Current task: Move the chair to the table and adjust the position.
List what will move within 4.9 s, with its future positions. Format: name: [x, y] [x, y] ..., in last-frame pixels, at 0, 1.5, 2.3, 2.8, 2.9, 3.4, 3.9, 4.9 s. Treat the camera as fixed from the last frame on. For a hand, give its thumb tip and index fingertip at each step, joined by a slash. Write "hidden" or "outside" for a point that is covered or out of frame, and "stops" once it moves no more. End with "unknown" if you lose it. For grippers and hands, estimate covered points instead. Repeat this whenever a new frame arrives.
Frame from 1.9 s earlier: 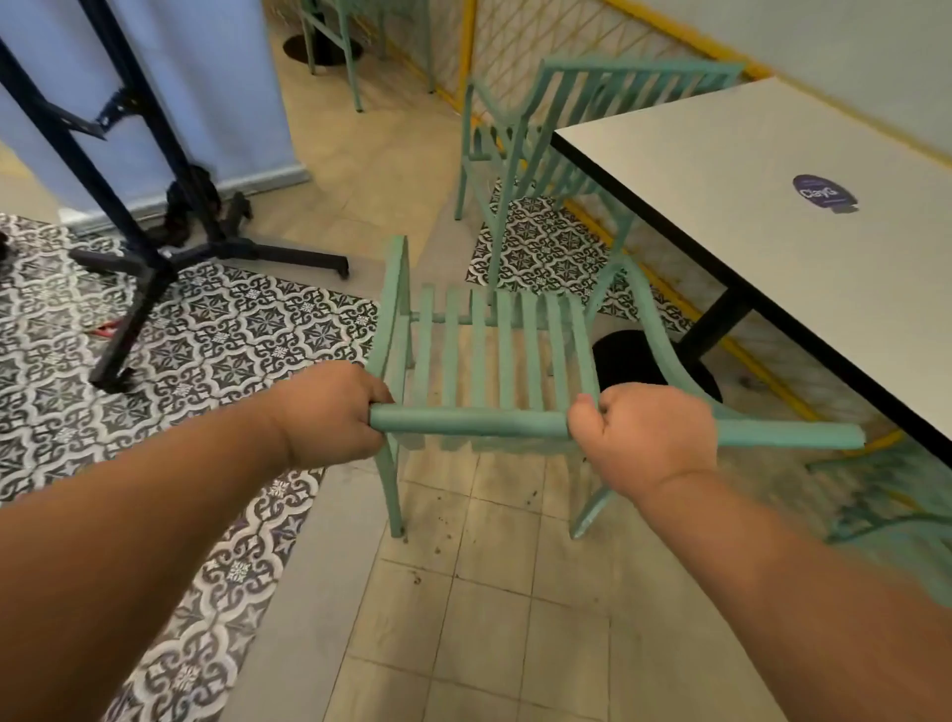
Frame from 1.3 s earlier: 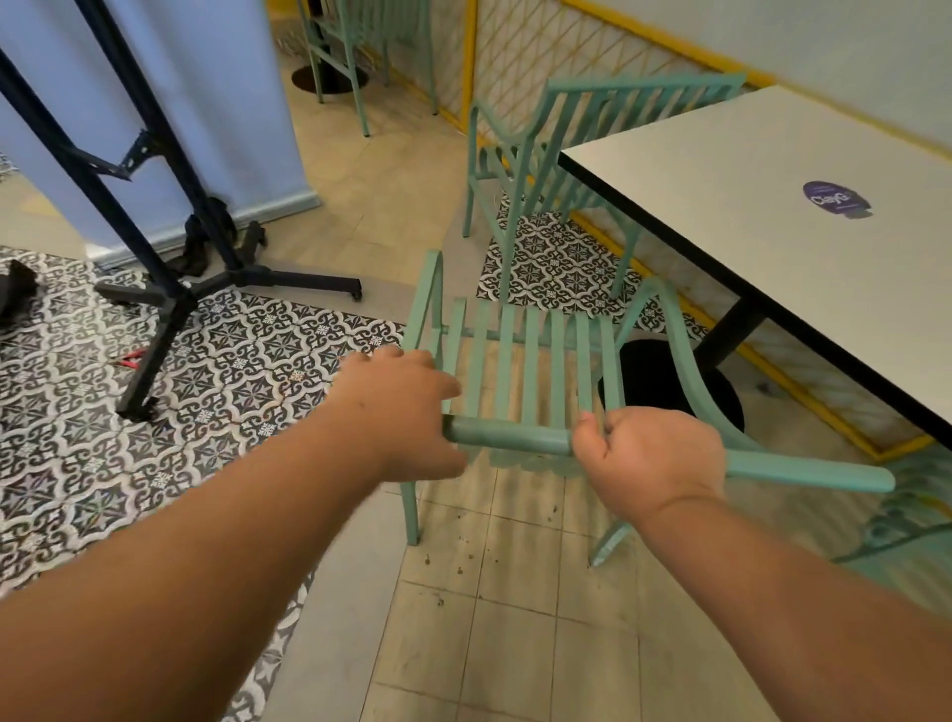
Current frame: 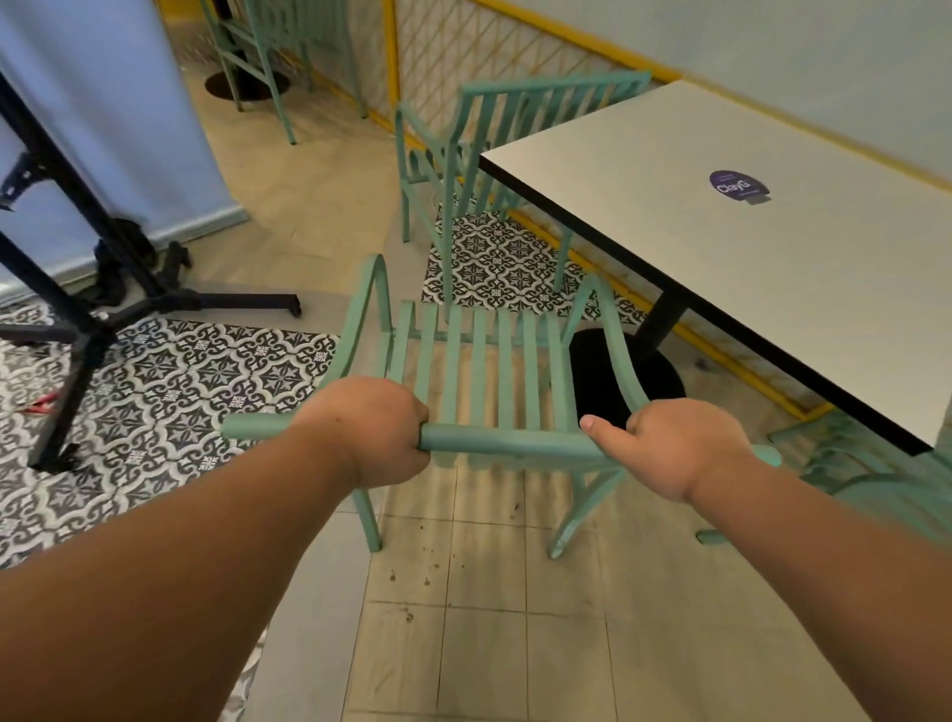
mint green slatted armchair: [479, 399] [477, 381] [477, 399] [461, 423] [456, 426] [458, 423] [464, 429] [478, 449]
left hand: [423, 445]/[408, 447] [476, 388]/[449, 414] [475, 396]/[437, 419] [383, 420]/[352, 423] [369, 419]/[333, 420] [370, 400]/[350, 348] [336, 404]/[302, 355] [375, 416]/[349, 369]
right hand: [583, 420]/[653, 466] [522, 415]/[510, 404] [568, 468]/[546, 475] [459, 520]/[445, 540] [434, 533]/[426, 553] [444, 528]/[427, 543] [521, 450]/[508, 453] [548, 520]/[577, 537]

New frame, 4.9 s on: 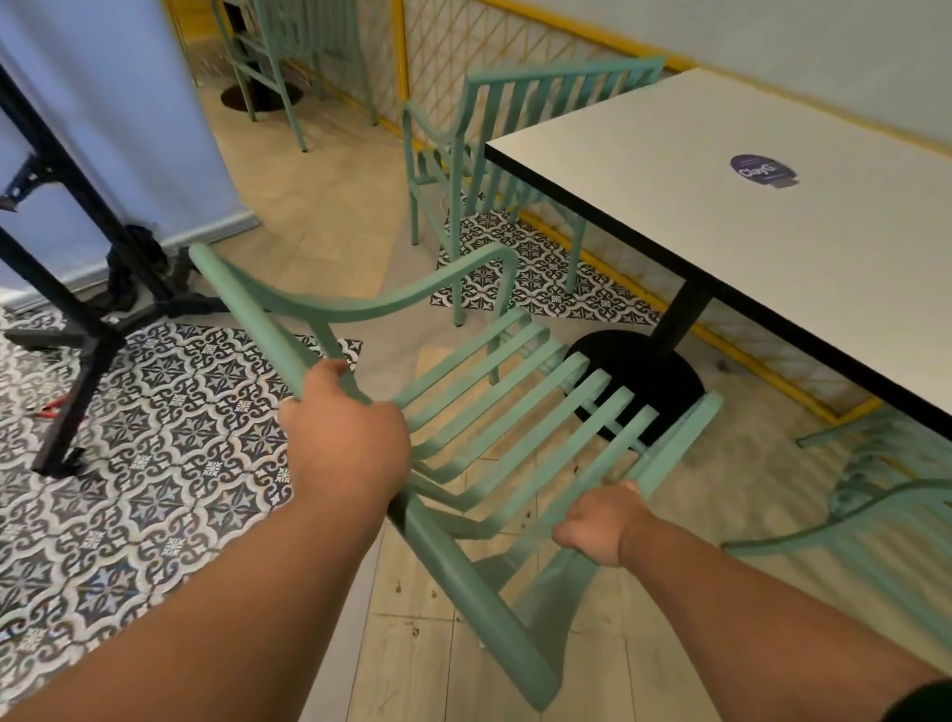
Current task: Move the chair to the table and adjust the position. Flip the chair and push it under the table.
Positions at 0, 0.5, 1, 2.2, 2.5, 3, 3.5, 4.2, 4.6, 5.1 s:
mint green slatted armchair: [488, 454] [488, 444] [528, 446] [528, 446] [528, 446] [528, 446] [528, 446] [528, 446] [528, 446] hidden
left hand: [362, 409]/[336, 357] [367, 405]/[340, 353] [411, 399]/[383, 318] outside outside outside outside outside outside [426, 70]/[434, 78]
right hand: [559, 528]/[592, 548] [575, 509]/[579, 540] [831, 527]/[820, 448] [220, 151]/[322, 98] [65, 72]/[176, 55] [203, 16]/[273, 14] outside outside outside [432, 64]/[459, 75]

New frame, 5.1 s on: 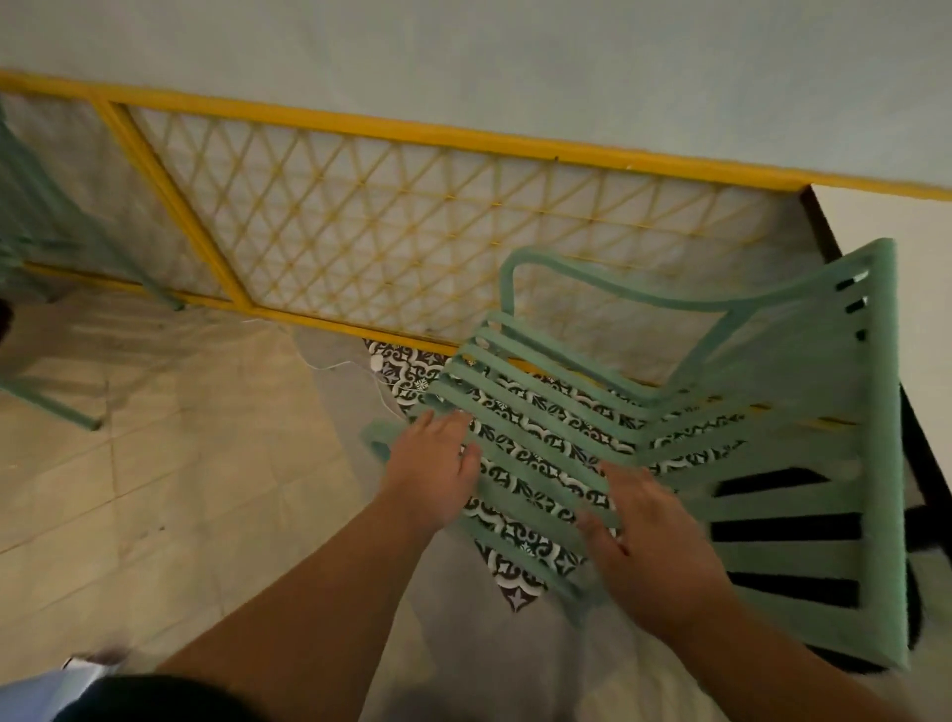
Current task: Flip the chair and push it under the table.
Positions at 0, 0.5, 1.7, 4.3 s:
mint green slatted armchair: [625, 454] [615, 457] [579, 454] [560, 450]
left hand: [475, 438]/[465, 414] [482, 452]/[464, 479] [435, 428]/[417, 447] [452, 476]/[437, 481]
right hand: [578, 503]/[601, 456] [549, 489]/[575, 466] [474, 484]/[475, 473] [478, 569]/[522, 580]

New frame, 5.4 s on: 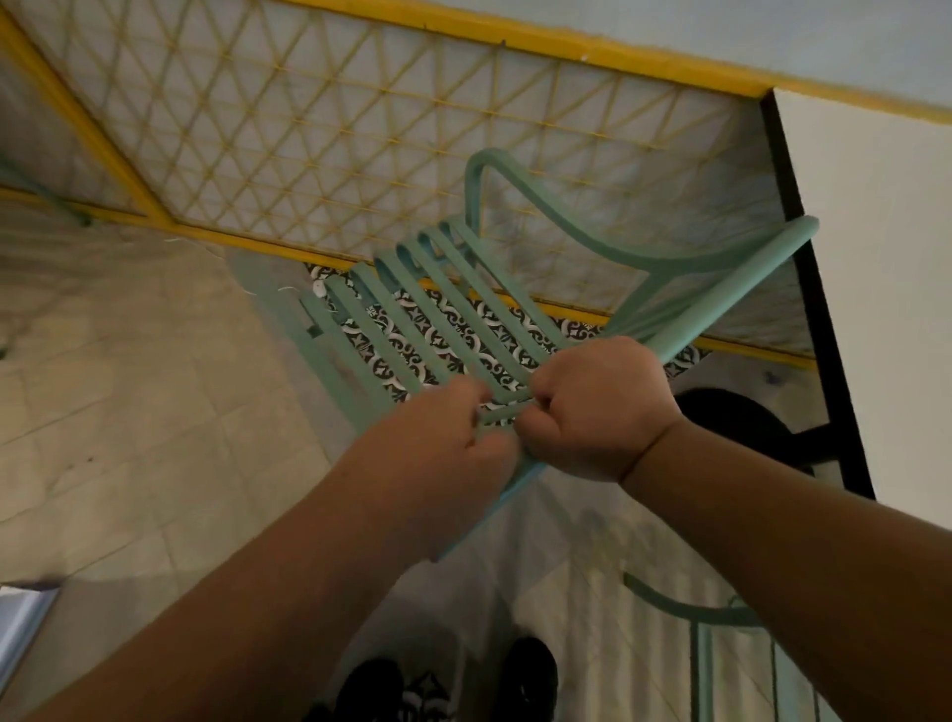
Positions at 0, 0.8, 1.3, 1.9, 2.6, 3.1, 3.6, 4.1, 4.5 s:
mint green slatted armchair: [491, 357] [460, 348] [392, 340] [440, 338] [461, 337] [459, 347] [460, 338] [459, 340] [472, 342]
left hand: [510, 426]/[511, 406] [427, 470]/[429, 473] [339, 452]/[335, 456] [345, 449]/[331, 456] [537, 387]/[519, 371] [532, 400]/[517, 403] [441, 417]/[412, 412] stops
right hand: [521, 402]/[569, 410] [437, 388]/[484, 424] [360, 382]/[407, 414] [508, 381]/[589, 376] [524, 358]/[605, 372] [567, 348]/[603, 391] [475, 367]/[502, 424] [528, 374]/[563, 327] [565, 409]/[651, 459]

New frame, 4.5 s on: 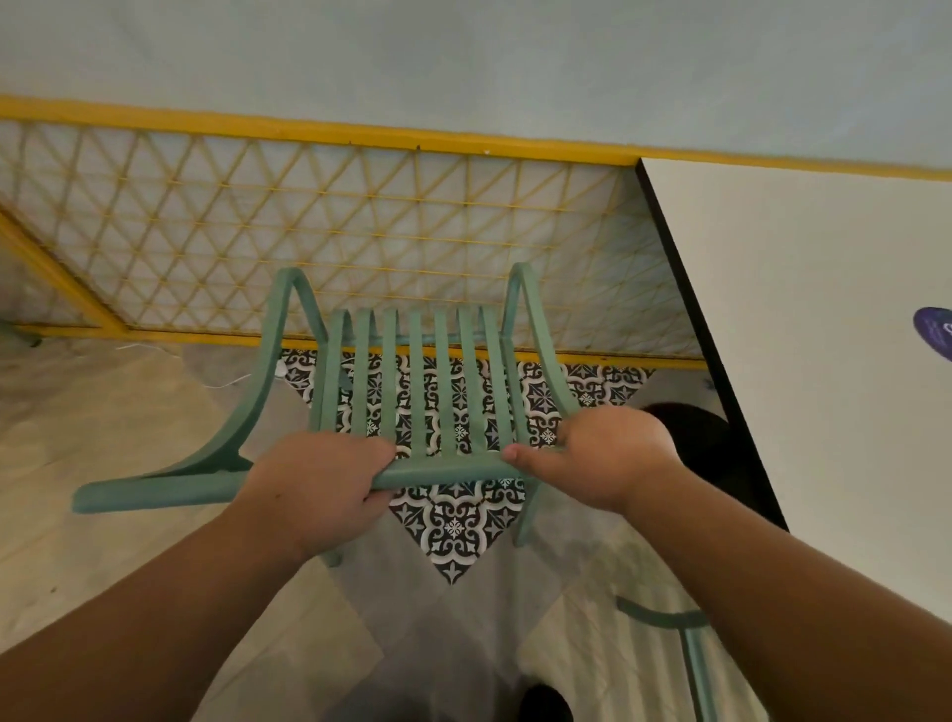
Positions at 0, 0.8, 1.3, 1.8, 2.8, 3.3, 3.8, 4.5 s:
mint green slatted armchair: [416, 409] [419, 416] [406, 422] [410, 413] [438, 419] [443, 426] [427, 444] [407, 462]
left hand: [399, 473]/[370, 477] [535, 462]/[511, 467] [484, 509]/[456, 506] [460, 510]/[429, 498] [507, 464]/[489, 480] [567, 511]/[522, 540] [460, 562]/[419, 568] [277, 408]/[192, 349]
right hand: [496, 452]/[579, 480] [570, 448]/[582, 458] [530, 511]/[527, 497] [502, 513]/[501, 504] [541, 505]/[549, 508] [536, 498]/[554, 507] [505, 537]/[509, 535] [458, 550]/[465, 568]

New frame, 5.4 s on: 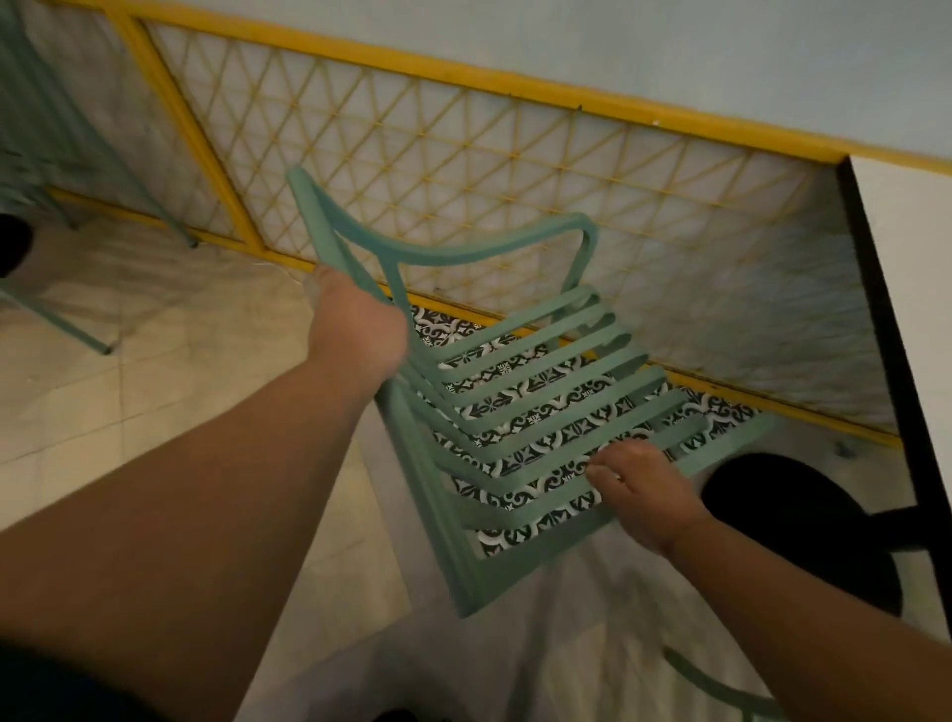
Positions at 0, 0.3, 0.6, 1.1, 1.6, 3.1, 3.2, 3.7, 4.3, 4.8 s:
mint green slatted armchair: [513, 417] [509, 416] [511, 424] [527, 411] [530, 414] [553, 399] [556, 395] [562, 377] [536, 373] [536, 373]
left hand: [372, 310]/[336, 281] [375, 311]/[348, 292] [369, 304]/[344, 276] [390, 266]/[385, 237] [421, 250]/[376, 165] [391, 293]/[403, 217] [393, 281]/[408, 209] [427, 266]/[405, 212] [345, 88]/[374, 13] [411, 1]/outside
right hand: [589, 465]/[591, 489] [591, 483]/[610, 513] [566, 507]/[580, 531] [545, 530]/[553, 525] [541, 534]/[546, 519] [552, 482]/[576, 506] [551, 474]/[573, 497] [571, 473]/[586, 468] [621, 238]/[706, 222] [616, 156]/[671, 155]

